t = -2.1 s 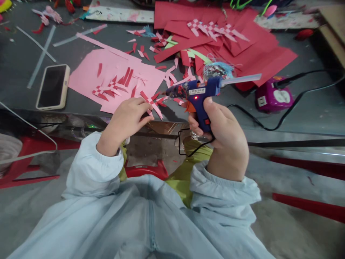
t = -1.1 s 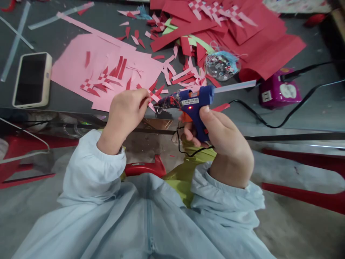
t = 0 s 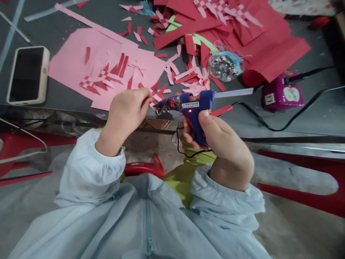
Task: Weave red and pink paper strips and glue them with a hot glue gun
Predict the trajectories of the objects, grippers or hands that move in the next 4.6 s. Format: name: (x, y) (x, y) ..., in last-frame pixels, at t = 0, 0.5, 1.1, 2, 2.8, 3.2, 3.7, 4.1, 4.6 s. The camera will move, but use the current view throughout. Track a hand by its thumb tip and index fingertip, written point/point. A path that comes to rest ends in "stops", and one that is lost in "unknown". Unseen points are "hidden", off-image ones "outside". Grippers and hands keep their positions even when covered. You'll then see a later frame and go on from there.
blue hot glue gun: (192, 108) (191, 108) (196, 110) (189, 107) (225, 98) (231, 94) (228, 94) stops
left hand: (148, 99)/(149, 102) (148, 99)/(148, 102) (148, 99)/(148, 102) (148, 99)/(148, 102) (141, 106)/(149, 104) (144, 108)/(151, 110) (144, 111)/(151, 111) (145, 113)/(152, 112) (145, 114)/(152, 112)
right hand: (200, 107)/(186, 130) (198, 107)/(186, 130) (202, 110)/(188, 131) (196, 107)/(182, 127) (235, 97)/(204, 121) (242, 95)/(210, 116) (240, 92)/(210, 118) (241, 93)/(208, 117) (239, 92)/(207, 119)

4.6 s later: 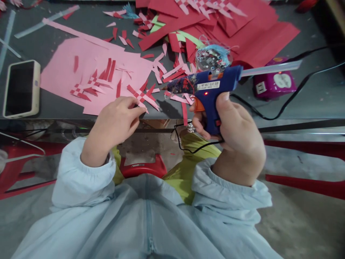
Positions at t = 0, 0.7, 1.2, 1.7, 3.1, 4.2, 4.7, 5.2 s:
blue hot glue gun: (209, 91) (209, 91) (208, 91) (209, 91) (200, 96) (180, 106) (176, 108) (175, 108)
left hand: (136, 116)/(144, 114) (138, 114)/(143, 111) (137, 116)/(143, 115) (139, 110)/(144, 111) (144, 108)/(151, 95) (132, 111)/(142, 107) stops
right hand: (219, 87)/(194, 116) (218, 87)/(197, 117) (219, 88)/(195, 116) (219, 87)/(193, 117) (209, 90)/(190, 120) (187, 103)/(178, 127) (182, 108)/(176, 130) (180, 108)/(176, 131)

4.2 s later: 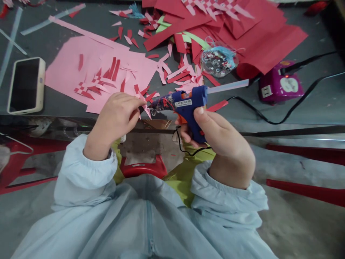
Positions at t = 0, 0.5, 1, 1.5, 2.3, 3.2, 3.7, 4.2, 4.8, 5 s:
blue hot glue gun: (185, 106) (180, 109) (179, 109) (176, 106) (184, 115) (205, 96) (208, 94) (207, 95) stops
left hand: (136, 110)/(145, 106) (136, 111)/(145, 105) (136, 111)/(145, 104) (136, 111)/(144, 104) (136, 110)/(145, 106) (133, 111)/(144, 104) (135, 112)/(147, 113) stops
right hand: (193, 104)/(181, 128) (187, 108)/(179, 131) (185, 109)/(179, 132) (180, 107)/(177, 130) (189, 116)/(188, 139) (217, 93)/(197, 126) stops

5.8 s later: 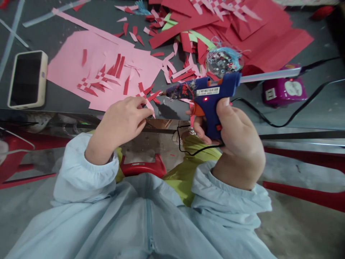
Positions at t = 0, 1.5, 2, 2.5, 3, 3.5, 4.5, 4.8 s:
blue hot glue gun: (208, 96) (205, 97) (208, 94) (209, 89) (208, 89) (206, 90) (214, 89) (213, 89)
woven red and pink paper piece: (147, 99) (146, 99) (147, 98) (147, 98) (138, 87) (133, 85) (151, 97) (153, 98)
left hand: (142, 118)/(149, 116) (134, 116)/(149, 110) (132, 114)/(144, 113) (142, 111)/(153, 110) (126, 94)/(130, 87) (128, 92)/(125, 80) (136, 100)/(141, 100) (155, 115)/(151, 109)
right hand: (218, 96)/(193, 122) (216, 96)/(193, 124) (218, 93)/(195, 120) (222, 87)/(194, 114) (220, 87)/(194, 114) (217, 89)/(191, 114) (222, 88)/(205, 116) (221, 87)/(201, 114)

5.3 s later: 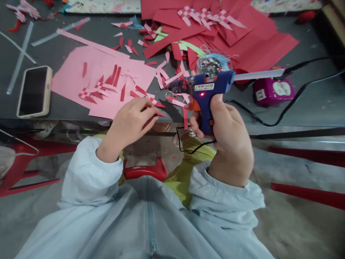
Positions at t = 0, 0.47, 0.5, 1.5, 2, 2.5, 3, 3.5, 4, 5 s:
blue hot glue gun: (204, 91) (207, 91) (207, 91) (198, 100) (192, 102) (191, 104) (190, 104) (191, 103) (199, 104) (193, 103)
left hand: (155, 118)/(156, 114) (153, 117)/(153, 114) (153, 116)/(153, 113) (153, 116)/(156, 103) stops
right hand: (216, 88)/(192, 115) (224, 85)/(194, 118) (225, 84)/(194, 118) (206, 95)/(192, 124) (193, 99)/(185, 124) (193, 101)/(189, 128) (194, 103)/(189, 129) (193, 101)/(187, 127) (200, 102)/(193, 127) (196, 101)/(192, 128)

